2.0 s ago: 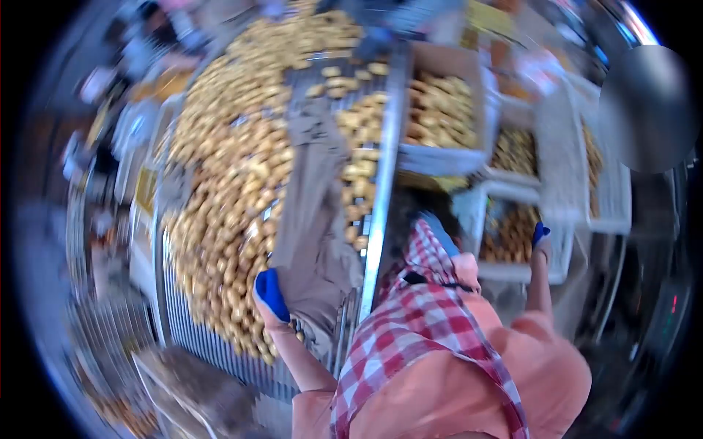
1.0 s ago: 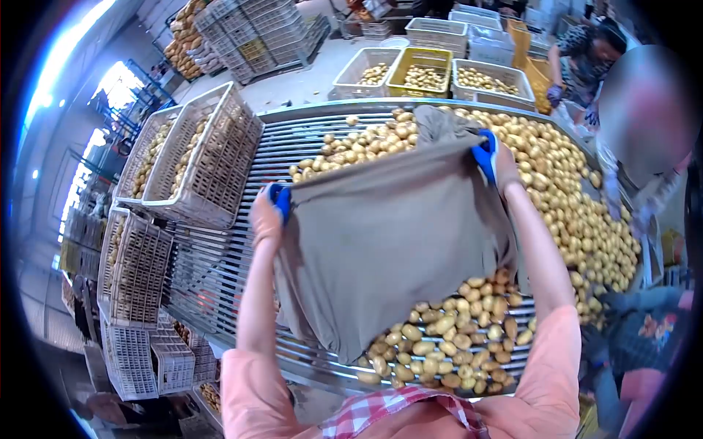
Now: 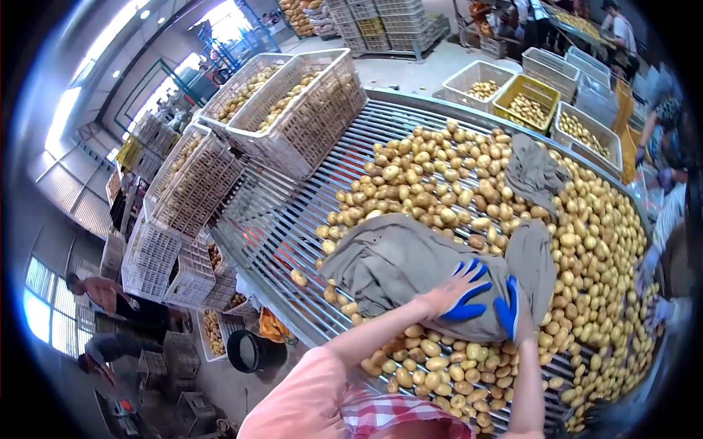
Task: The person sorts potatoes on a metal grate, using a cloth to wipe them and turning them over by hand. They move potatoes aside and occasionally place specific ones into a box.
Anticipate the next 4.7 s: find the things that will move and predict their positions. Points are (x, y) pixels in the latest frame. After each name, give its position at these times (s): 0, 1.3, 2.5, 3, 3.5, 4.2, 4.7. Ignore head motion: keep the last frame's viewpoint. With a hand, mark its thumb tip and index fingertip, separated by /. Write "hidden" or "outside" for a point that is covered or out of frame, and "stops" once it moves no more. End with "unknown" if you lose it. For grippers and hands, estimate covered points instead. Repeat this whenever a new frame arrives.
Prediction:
grey wiping cloth: (428, 269) (500, 313) (504, 306) (525, 280) (515, 326) (510, 323) (483, 321)
left hand: (478, 308)/(481, 276) (487, 306)/(506, 282) (480, 287)/(492, 272) (500, 276)/(510, 267) (495, 315)/(509, 313) (457, 332)/(455, 309) (361, 264)/(359, 255)
right hand: (496, 301)/(510, 282) (515, 357)/(531, 342) (520, 316)/(532, 298) (528, 297)/(536, 281) (510, 355)/(522, 340) (506, 365)/(522, 349) (549, 323)/(548, 325)

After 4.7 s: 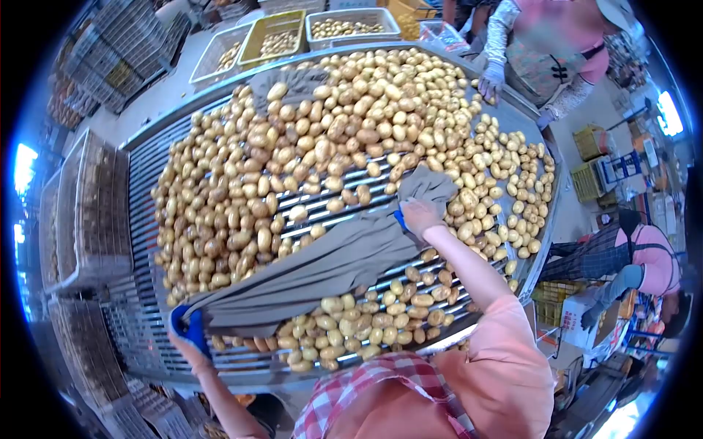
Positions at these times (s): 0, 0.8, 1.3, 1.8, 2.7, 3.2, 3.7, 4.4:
grey wiping cloth: (330, 263) (338, 128) (337, 207) (351, 169) (364, 227) (340, 242) (312, 248) (375, 278)
left hand: (196, 312)/(188, 306) (305, 103)/(284, 90) (331, 248)/(320, 215) (345, 146)/(334, 125) (352, 259)/(344, 247) (241, 298)/(240, 290) (156, 277)/(156, 259) (306, 362)/(296, 349)
right hand: (404, 207)/(407, 207) (355, 73)/(368, 70) (372, 233)/(369, 215) (385, 125)/(374, 118) (442, 178)/(456, 162) (425, 237)/(428, 213) (336, 208)/(329, 206) (488, 298)/(487, 293)

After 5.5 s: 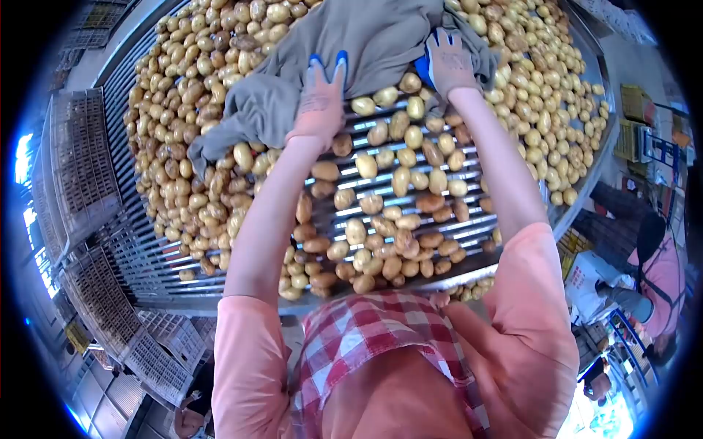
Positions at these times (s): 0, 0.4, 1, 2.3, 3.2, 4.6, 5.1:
grey wiping cloth: (351, 55) (364, 179) (355, 119) (406, 225) (214, 179) (316, 234) (316, 234)
round brown blemished potato: hidden hidden hidden hidden hidden (283, 161) (358, 151)
left hand: (327, 100)/(342, 56) (301, 284)/(306, 246) (317, 192)/(326, 150) (342, 317)/(344, 297) (208, 218)/(187, 211) (219, 169)/(208, 158) (217, 148)/(217, 135)
right hand: (430, 53)/(437, 39) (426, 257)/(451, 234) (426, 127)/(430, 91) (532, 163)/(531, 151) (193, 210)/(184, 207) (282, 176)/(272, 153) (344, 154)/(345, 130)

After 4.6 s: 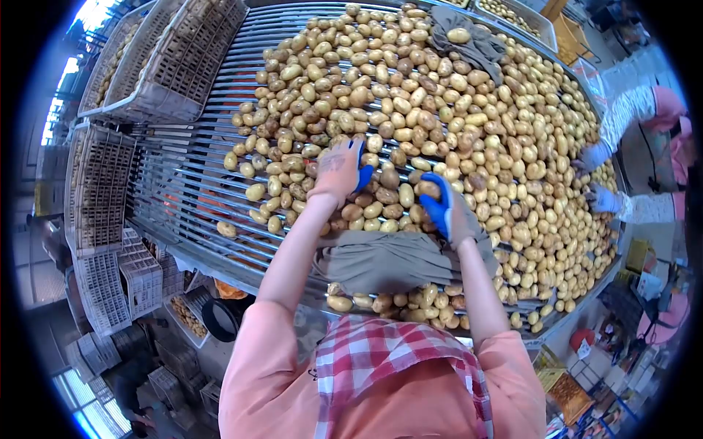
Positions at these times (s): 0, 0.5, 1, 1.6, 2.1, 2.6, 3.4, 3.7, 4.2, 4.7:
grey wiping cloth: (390, 260) (390, 260) (390, 260) (390, 260) (390, 260) (390, 260) (413, 245) (427, 146) (425, 231) (453, 209)
round brown blemished potato: (428, 190) (481, 212) (442, 214) (445, 255) (463, 356) (393, 392) hidden hidden hidden hidden
round brown blemished potato: hidden hidden (421, 196) (437, 225) (479, 340) hidden hidden hidden hidden hidden
dark brown oval potato: hidden hidden (361, 180) (406, 227) (409, 271) hidden hidden hidden hidden hidden
left hand: (365, 161)/(359, 146) (364, 144)/(366, 134) (368, 195)/(367, 164) (412, 245)/(406, 207) (398, 256)/(425, 265) (404, 403)/(428, 399) (360, 261)/(382, 243) (390, 168)/(400, 132) (331, 250)/(365, 234) (421, 213)/(436, 197)
right hand: (420, 200)/(422, 179) (473, 209)/(478, 194) (438, 186)/(421, 182) (449, 233)/(436, 207) (489, 344)/(484, 330) (415, 392)/(420, 376) (449, 236)/(472, 221) (479, 119)/(489, 105) (472, 287)/(490, 272) (484, 224)/(504, 206)

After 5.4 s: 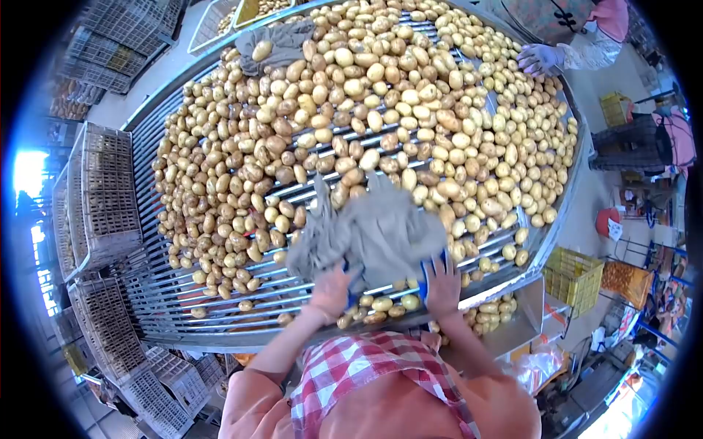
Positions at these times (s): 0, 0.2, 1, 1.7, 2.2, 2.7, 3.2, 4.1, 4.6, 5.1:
grey wiping cloth: (373, 233) (385, 228) (369, 217) (375, 203) (375, 203) (391, 198) (361, 223) (282, 245) (282, 245) (395, 228)
oblong yellow potato: hidden hidden (357, 32) (435, 182) (380, 194) hidden hidden hidden hidden hidden
left hand: (349, 290)/(359, 267) (370, 264)/(373, 239) (361, 257)/(355, 257) (382, 200)/(372, 189) (370, 198)/(377, 197) (398, 231)/(391, 225) (320, 266)/(312, 241) (250, 183)/(228, 160) (304, 205)/(302, 186) (329, 264)/(333, 244)
right hand: (426, 283)/(427, 264) (429, 250)/(435, 233) (351, 43)/(352, 42) (444, 178)/(434, 169) (385, 205)/(382, 185) (481, 194)/(490, 166) (424, 187)/(417, 165) (247, 124)/(243, 110) (316, 173)/(307, 163) (529, 341)/(529, 337)

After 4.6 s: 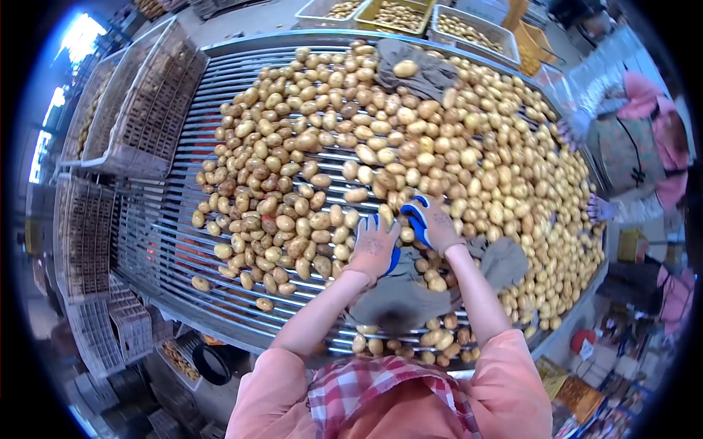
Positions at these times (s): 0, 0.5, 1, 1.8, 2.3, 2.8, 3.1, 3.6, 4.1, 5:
grey wiping cloth: (417, 294) (469, 299) (452, 306) (437, 304) (437, 304) (437, 304) (437, 304) (443, 293) (456, 290) (456, 290)
brown oval potato: hidden hidden hidden (446, 246) (504, 341) hidden hidden hidden hidden hidden
oblong yellow potato: hidden hidden hidden (411, 243) (478, 314) (440, 289) hidden hidden hidden hidden
left hand: (387, 241)/(393, 222) (389, 305)/(400, 289) (382, 341)/(385, 325) (411, 250)/(414, 231) (475, 325)/(482, 286) (453, 276)/(451, 283) (434, 271)/(424, 246) (379, 324)/(374, 313) (414, 282)/(413, 261) (483, 179)/(489, 171)
right hand: (416, 218)/(411, 205) (496, 418)/(497, 414) (500, 299)/(510, 284) (449, 257)/(448, 233) (490, 348)/(504, 330) (469, 435)/outside (499, 309)/(516, 294) (493, 261)/(496, 246) (528, 197)/(527, 182) (532, 236)/(531, 222)

